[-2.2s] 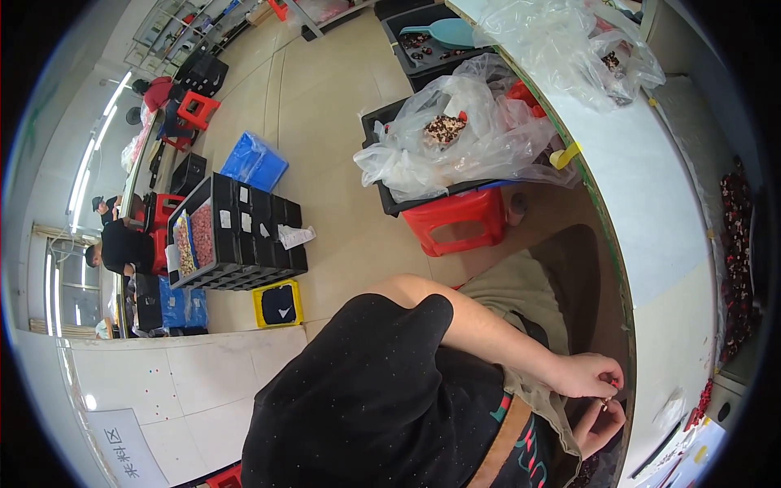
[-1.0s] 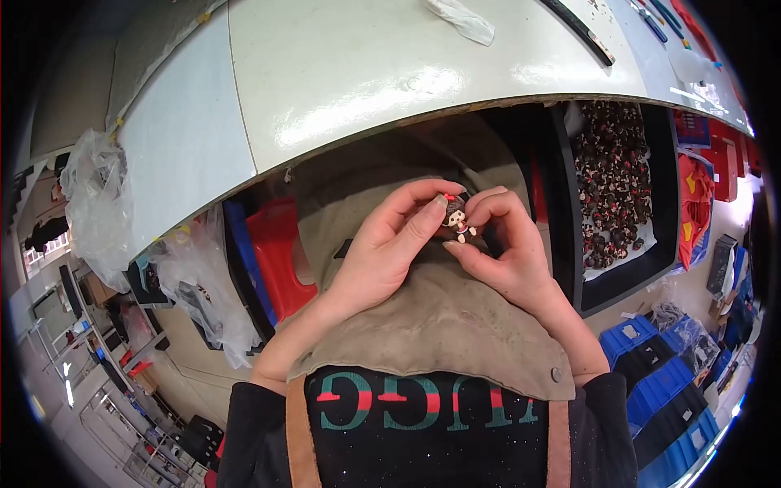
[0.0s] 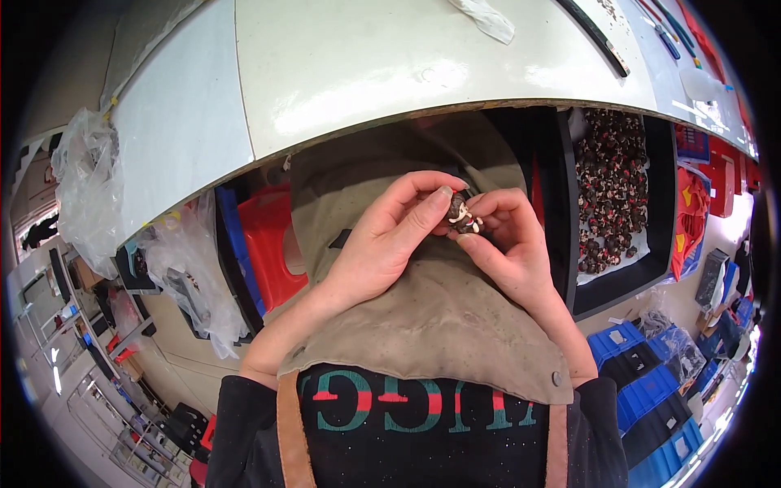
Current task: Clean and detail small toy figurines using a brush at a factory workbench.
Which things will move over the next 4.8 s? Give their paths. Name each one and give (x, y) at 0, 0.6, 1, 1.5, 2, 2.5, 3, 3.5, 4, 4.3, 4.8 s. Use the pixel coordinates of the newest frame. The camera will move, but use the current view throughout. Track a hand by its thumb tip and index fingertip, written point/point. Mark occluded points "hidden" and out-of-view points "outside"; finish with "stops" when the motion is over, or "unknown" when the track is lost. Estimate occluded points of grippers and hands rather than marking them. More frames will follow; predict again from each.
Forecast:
small brown monkey figurine: (461, 215) (457, 215) (445, 210) (454, 204) (433, 219) (445, 235) (457, 242) (456, 249) (458, 251) stops
slim black craft knife: (594, 34) (594, 34) (594, 34) (594, 34) outside (623, 175) (519, 234) (481, 243) (476, 240) stops
left hand: (439, 193)/(458, 183) (435, 184)/(454, 185) (425, 175)/(436, 182) (432, 202)/(450, 182) (434, 246)/(444, 182) (451, 265)/(458, 206) (456, 276)/(462, 213) (459, 284)/(463, 223) (462, 286)/(466, 226) (460, 287)/(464, 230) (466, 287)/(465, 234)
right hand: (463, 241)/(475, 212) (465, 236)/(472, 208) (461, 219)/(457, 200) (563, 162)/(537, 172) (580, 16)/outside (636, 171)/(603, 107) (516, 233)/(504, 223) (480, 253)/(484, 239) (480, 251)/(491, 240) (480, 252)/(493, 246) (476, 255)/(493, 252)

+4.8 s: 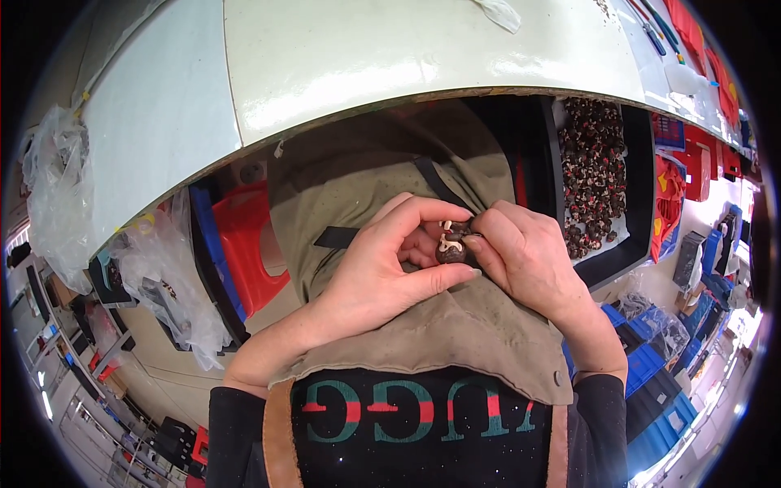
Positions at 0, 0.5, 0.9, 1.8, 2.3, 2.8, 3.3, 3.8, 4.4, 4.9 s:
right hand: (472, 241)/(490, 237) (471, 242)/(487, 236) (470, 248)/(482, 239) (467, 249)/(477, 243) (463, 254)/(475, 247) (469, 246)/(485, 236) (463, 251)/(482, 245) (469, 246)/(480, 242) (461, 254)/(478, 243) (465, 248)/(483, 242)

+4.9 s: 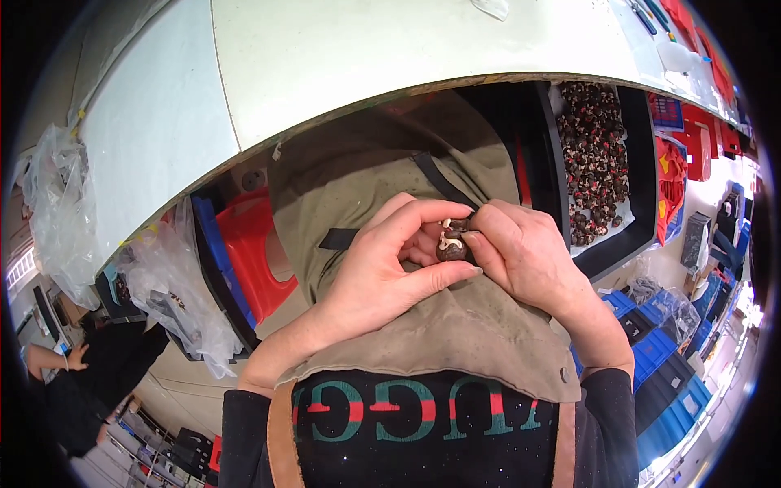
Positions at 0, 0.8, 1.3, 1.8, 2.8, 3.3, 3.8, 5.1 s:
slim black craft knife: (469, 226) (470, 231) (477, 234) (479, 233) (524, 205) (509, 239) (479, 244) (476, 241)
left hand: (466, 271)/(460, 215) (462, 278)/(465, 218) (465, 279)/(465, 219) (466, 272)/(466, 215) (459, 261)/(458, 205) (445, 235)/(452, 194) (439, 223)/(458, 188) (441, 226)/(452, 192)
right hand: (468, 240)/(485, 232) (475, 241)/(487, 232) (474, 244)/(484, 234) (471, 242)/(486, 234) (493, 214)/(496, 215) (477, 253)/(482, 233) (467, 258)/(482, 241) (467, 255)/(491, 242)

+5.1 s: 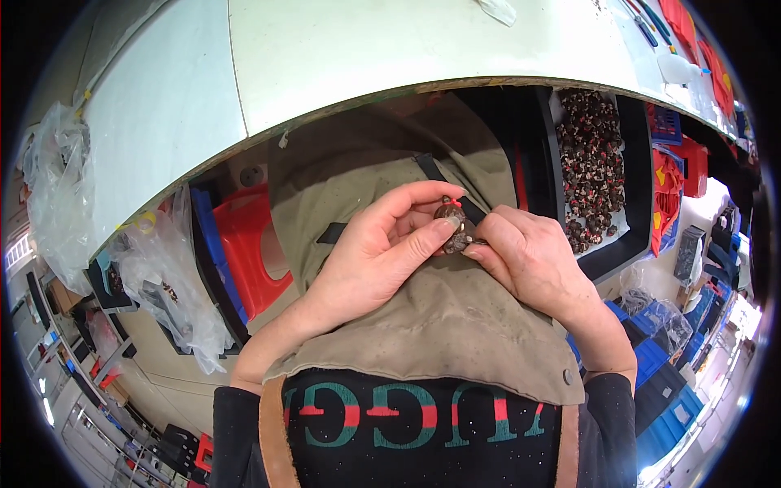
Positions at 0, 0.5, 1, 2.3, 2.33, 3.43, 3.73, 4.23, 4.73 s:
small brown monkey figurine: (453, 228) (454, 228) (459, 228) (463, 226) (463, 226) (466, 225) (467, 225) (478, 211) (481, 225)
slim black craft knife: (478, 240) (478, 241) (479, 244) (478, 246) (478, 246) (481, 246) (494, 239) (520, 210) (517, 209)
right hand: (469, 254)/(493, 243) (467, 254)/(490, 241) (466, 259)/(491, 242) (465, 262)/(492, 243) (466, 261)/(493, 243) (468, 261)/(497, 244) (477, 252)/(498, 240) (492, 223)/(491, 194) (500, 218)/(492, 196)

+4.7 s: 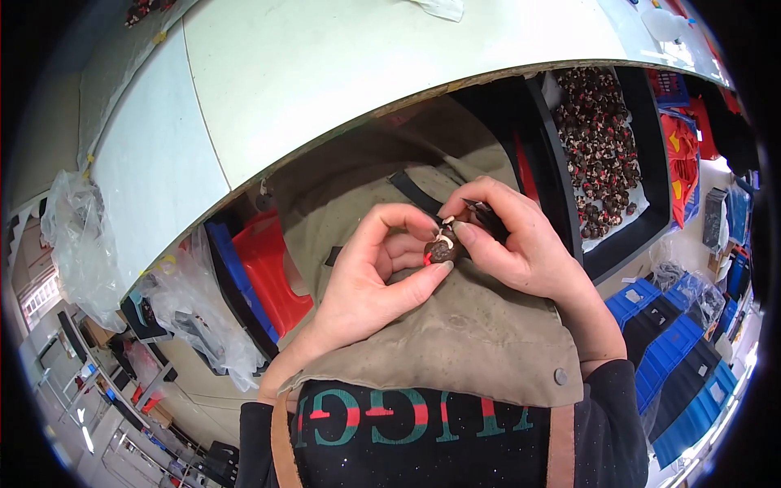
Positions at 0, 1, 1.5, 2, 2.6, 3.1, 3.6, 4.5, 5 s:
small brown monkey figurine: (443, 243) (440, 248) (437, 249) (436, 248) (432, 245) (431, 246) (431, 248) (432, 256) (433, 257)
slim black craft knife: (484, 218) (467, 238) (460, 236) (464, 240) (467, 238) (463, 236) (470, 238) (453, 249) (452, 251)
left hand: (440, 273)/(430, 228) (447, 283)/(445, 219) (446, 282)/(447, 221) (444, 280)/(445, 221) (442, 281)/(436, 214) (443, 281)/(437, 216) (442, 282)/(436, 218) (439, 291)/(442, 229) (439, 291)/(443, 232)
right hand: (467, 231)/(454, 209) (465, 246)/(472, 239) (460, 245)/(473, 236) (471, 243)/(470, 240) (467, 245)/(450, 218) (464, 246)/(449, 220) (476, 235)/(461, 227) (455, 257)/(462, 252) (447, 261)/(462, 256)

